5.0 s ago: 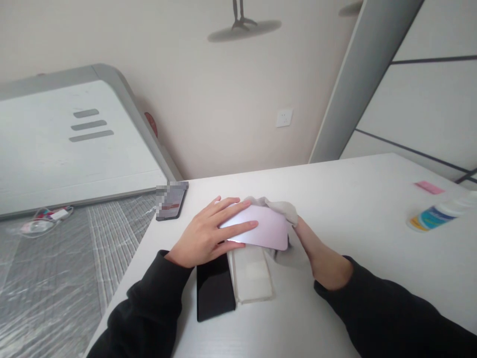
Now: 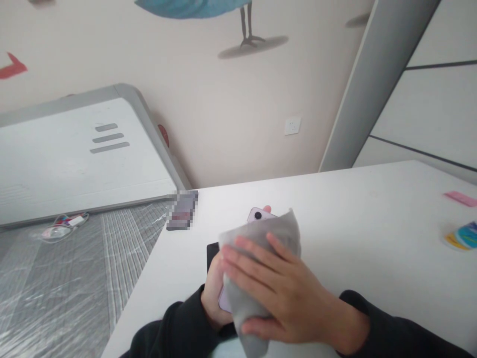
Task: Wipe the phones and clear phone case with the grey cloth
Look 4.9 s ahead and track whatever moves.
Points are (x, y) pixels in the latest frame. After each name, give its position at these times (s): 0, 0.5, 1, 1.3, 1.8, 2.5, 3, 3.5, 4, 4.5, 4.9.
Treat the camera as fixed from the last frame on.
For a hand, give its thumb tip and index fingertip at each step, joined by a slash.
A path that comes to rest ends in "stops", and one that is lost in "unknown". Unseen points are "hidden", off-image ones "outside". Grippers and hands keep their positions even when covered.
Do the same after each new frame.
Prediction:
lilac smartphone: (244, 261) (247, 274) (250, 290) (250, 264) (261, 261) (264, 262) (270, 260) (272, 261) (279, 239) (310, 265) (303, 263)
grey cloth: (257, 268) (260, 264) (263, 269) (268, 239) (271, 241) (265, 261) (275, 243) (273, 236) (296, 221) (295, 230) (288, 231)
right hand: (240, 328)/(222, 263) (251, 272)/(245, 221) (257, 322)/(239, 269) (271, 267)/(251, 244) (254, 249)/(244, 217) (251, 257)/(242, 223) (256, 248)/(249, 213) (262, 230)/(262, 200) (292, 193)/(296, 215) (280, 212)/(293, 230) (277, 219)/(284, 228)

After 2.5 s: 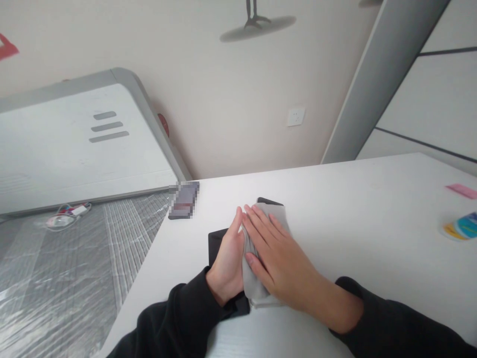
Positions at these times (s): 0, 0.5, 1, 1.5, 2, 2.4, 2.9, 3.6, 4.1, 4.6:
lilac smartphone: (263, 249) (269, 247) (271, 246) (278, 226) (307, 252) (300, 251) (299, 262) stops
grey cloth: (264, 249) (274, 231) (272, 225) (296, 210) (294, 220) (286, 221) (307, 201) (254, 230) (257, 220) (254, 220)
clear phone case: (267, 300) (267, 300) (267, 300) (267, 300) (267, 300) (267, 300) (260, 249) (264, 244) (256, 253) (258, 248)
left hand: (243, 208)/(269, 209) (248, 210)/(273, 207) (246, 206)/(276, 205) (255, 213)/(278, 218) (244, 223)/(248, 223) (243, 227)/(245, 231) (254, 221)/(254, 214) (260, 229)/(258, 205) (256, 218)/(255, 218) (238, 204)/(248, 203)
right hand: (250, 245)/(242, 212) (255, 236)/(249, 202) (262, 218)/(262, 189) (292, 183)/(296, 205) (279, 202)/(292, 220) (277, 209)/(282, 219) (326, 188)/(302, 184) (257, 236)/(246, 216) (261, 225)/(263, 210) (269, 212)/(277, 220)

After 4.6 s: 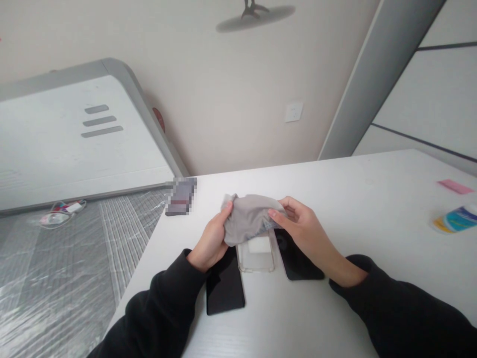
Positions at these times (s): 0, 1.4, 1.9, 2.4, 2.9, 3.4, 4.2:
grey cloth: (252, 217) (253, 232) (246, 219) (249, 216) (260, 221) (268, 219) (238, 226)
clear phone case: (256, 244) (263, 252) (243, 209) (251, 218) (256, 237) (245, 225) (251, 211)
left hand: (236, 201)/(246, 200) (258, 228)/(260, 214) (230, 196)/(248, 190) (236, 198)/(254, 191) (254, 213)/(259, 195) (254, 211)/(247, 198) (226, 195)/(252, 190)
right hand: (266, 209)/(274, 216) (262, 230)/(247, 217) (258, 237)/(240, 222) (255, 239)/(244, 211) (252, 241)/(252, 196) (269, 214)/(263, 199) (242, 254)/(230, 218)

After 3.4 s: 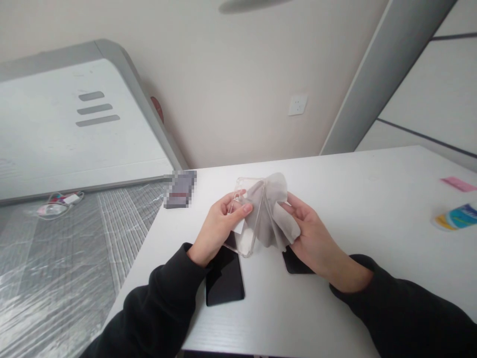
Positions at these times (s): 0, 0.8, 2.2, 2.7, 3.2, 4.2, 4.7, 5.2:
grey cloth: (270, 212) (239, 218) (312, 258) (276, 301) (279, 290) (264, 316) (268, 301) (263, 314)
clear phone case: (245, 218) (253, 204) (308, 315) (266, 267) (276, 275) (258, 270) (255, 292) (266, 296)
left hand: (256, 204)/(248, 191) (227, 186)/(254, 182) (313, 272)/(296, 230) (271, 249)/(258, 215) (260, 242)/(273, 222) (241, 245)/(259, 222) (215, 259)/(245, 224) (226, 256)/(257, 230)
right hand: (272, 207)/(265, 192) (242, 247)/(231, 210) (302, 278)/(315, 229) outside/(275, 303) (254, 346)/(252, 276) (249, 345)/(238, 311) (247, 346)/(239, 303) outside/(241, 323)

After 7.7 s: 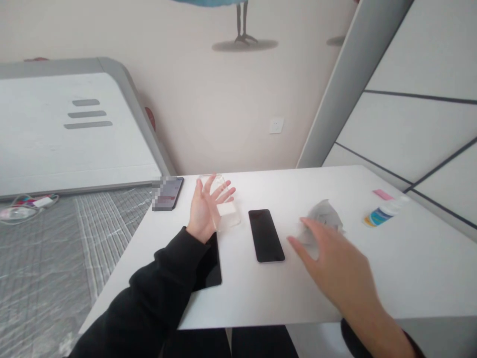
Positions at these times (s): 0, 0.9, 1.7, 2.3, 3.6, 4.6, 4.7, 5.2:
lilac smartphone: (266, 235) (250, 217) (227, 215) (223, 216) (240, 197) (245, 202) stops
clear phone case: (221, 202) (228, 211) (224, 210) (222, 213) (236, 199) (245, 206) stops
left hand: (198, 179)/(215, 175) (204, 188)/(219, 184) (229, 190)/(231, 190) (225, 190)/(228, 193) (224, 191)/(213, 190) (237, 197)/(232, 199) (232, 194)/(231, 198) (226, 190)/(233, 196)
right hand: (289, 237)/(298, 222) (255, 229)/(264, 202) (229, 233)/(220, 223) (227, 242)/(216, 223) (263, 192)/(250, 195) (269, 191)/(259, 188) (269, 191)/(259, 188) (268, 191)/(260, 180)

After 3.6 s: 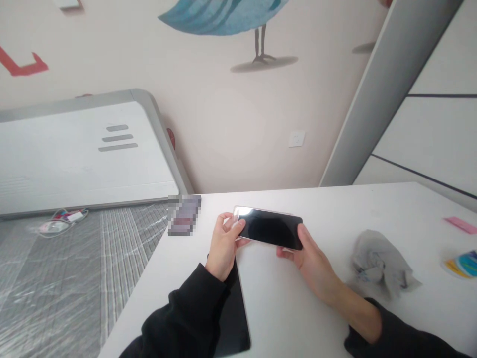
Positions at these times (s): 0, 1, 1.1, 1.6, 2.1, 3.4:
lilac smartphone: (269, 228) (277, 235) (277, 236) (277, 237) (274, 237) (245, 242)
clear phone case: (263, 228) (275, 238) (276, 239) (275, 238) (274, 238) (246, 244)
left hand: (250, 219)/(234, 214) (266, 229)/(258, 227) (260, 225)/(256, 225) (251, 219)/(258, 222) (250, 217)/(256, 225) (225, 210)/(249, 201)
right hand: (298, 222)/(279, 222) (305, 221)/(290, 214) (306, 221)/(290, 215) (304, 221)/(290, 204) (299, 220)/(281, 223) (260, 266)/(253, 255)

